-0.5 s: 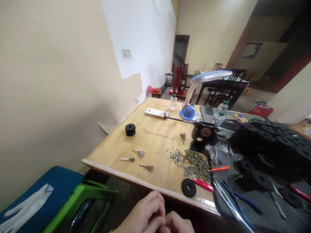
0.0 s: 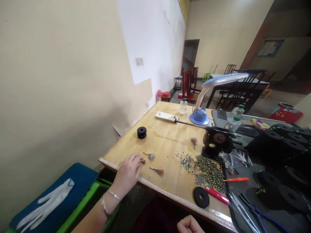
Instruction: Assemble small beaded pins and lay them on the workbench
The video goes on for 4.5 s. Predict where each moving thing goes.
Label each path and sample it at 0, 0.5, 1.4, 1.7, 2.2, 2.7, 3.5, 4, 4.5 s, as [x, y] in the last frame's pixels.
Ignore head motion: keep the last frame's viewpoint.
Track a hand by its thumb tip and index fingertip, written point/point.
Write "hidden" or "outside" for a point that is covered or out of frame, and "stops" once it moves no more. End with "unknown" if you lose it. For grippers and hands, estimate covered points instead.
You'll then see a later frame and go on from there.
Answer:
gray pin bundle with white stem: [141, 161] [145, 187] [169, 227] [167, 226] [164, 222] [164, 222] [166, 224] [161, 222] [157, 211]
left hand: [143, 165]/[146, 162] [150, 188]/[148, 186] [175, 227]/[169, 231] [175, 228]/[170, 230] [171, 224]/[167, 229] [171, 223]/[167, 228] [172, 230]/outside [172, 227]/[171, 232] [164, 212]/[165, 210]

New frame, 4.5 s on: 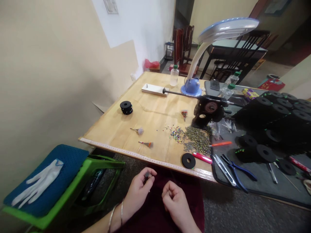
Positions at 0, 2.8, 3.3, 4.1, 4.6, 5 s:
gray pin bundle with white stem: [147, 177] [124, 136] stops
orange beaded pin bundle: [148, 144] [148, 144] [148, 144] [158, 179] [162, 182] [163, 185]
left hand: [155, 176]/[155, 174] [168, 137]/[170, 139] [144, 140]/[148, 140] [168, 185]/[161, 187] [170, 189]/[165, 195] [171, 192]/[169, 199]

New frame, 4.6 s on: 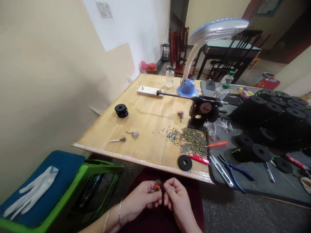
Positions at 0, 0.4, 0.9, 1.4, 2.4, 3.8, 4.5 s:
orange beaded pin bundle: [158, 186] [159, 189] [154, 184] [151, 181] [153, 185] [148, 177] [138, 177]
left hand: [166, 194]/[161, 200] [167, 197]/[165, 204] [165, 192]/[159, 192] [161, 186]/[158, 189] [161, 189]/[160, 192] [154, 176]/[158, 179] [145, 177]/[149, 176]
right hand: [164, 181]/[164, 189] [163, 184]/[163, 190] [164, 183]/[164, 191] [163, 187]/[164, 196] [163, 184]/[162, 190] [162, 201]/[163, 202] [163, 190]/[165, 196]

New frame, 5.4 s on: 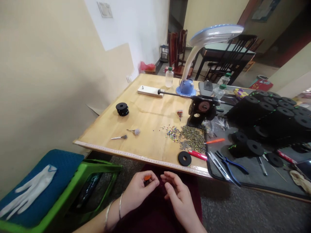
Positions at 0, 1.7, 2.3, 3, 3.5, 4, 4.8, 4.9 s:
gray pin bundle with white stem: [121, 137] [124, 138] [126, 144] [159, 190] [160, 192] [156, 190] [154, 184] [154, 185]
orange beaded pin bundle: [147, 178] [154, 142] stops
left hand: [159, 180]/[157, 186] [121, 139]/[124, 142] [129, 146]/[129, 147] [164, 188]/[161, 191] [167, 192]/[161, 195] [166, 191]/[161, 193] [163, 186]/[159, 189] [163, 186]/[159, 189]
right hand: [166, 182]/[163, 174] [173, 176]/[172, 182] [179, 178]/[178, 183] [166, 186]/[167, 193] [164, 188]/[165, 194] [164, 187]/[165, 194] [161, 191]/[163, 200] [161, 190]/[163, 199]

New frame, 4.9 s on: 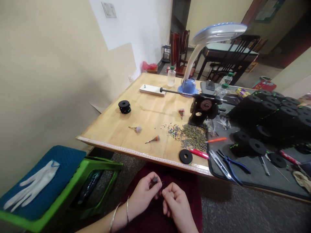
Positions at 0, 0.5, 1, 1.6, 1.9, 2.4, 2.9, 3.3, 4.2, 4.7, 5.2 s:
gray pin bundle with white stem: [155, 181] [157, 185] [157, 186] [156, 187] [154, 179] [146, 172] [151, 181] [153, 182] [160, 185] [161, 187] [159, 183]
left hand: [164, 183]/[160, 186] [163, 187]/[161, 191] [163, 189]/[162, 192] [164, 189]/[163, 194] [161, 181]/[163, 183] [151, 172]/[154, 174] [163, 183]/[161, 187] [163, 184]/[162, 190] [166, 185]/[161, 184] [168, 188]/[162, 187] [166, 183]/[162, 186]
right hand: [162, 186]/[164, 196] [164, 183]/[164, 190] [169, 180]/[169, 190] [166, 182]/[167, 190] [162, 188]/[163, 193] [167, 194]/[168, 197] [163, 189]/[165, 196] [160, 186]/[160, 186] [167, 180]/[168, 187] stops

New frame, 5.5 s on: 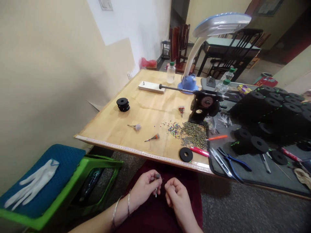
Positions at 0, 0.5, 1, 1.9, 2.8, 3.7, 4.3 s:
gray pin bundle with white stem: [157, 180] [158, 179] [159, 181] [159, 183] [155, 180] [146, 171] [152, 178]
left hand: [164, 179]/[160, 182] [159, 179]/[159, 183] [158, 180]/[160, 184] [162, 184]/[163, 188] [163, 181]/[164, 184] [154, 170]/[156, 171] [164, 179]/[162, 185]
right hand: [164, 181]/[167, 189] [164, 183]/[167, 190] [164, 182]/[167, 190] [170, 177]/[170, 185] [164, 181]/[165, 187] [165, 187]/[168, 191] [166, 181]/[163, 179]

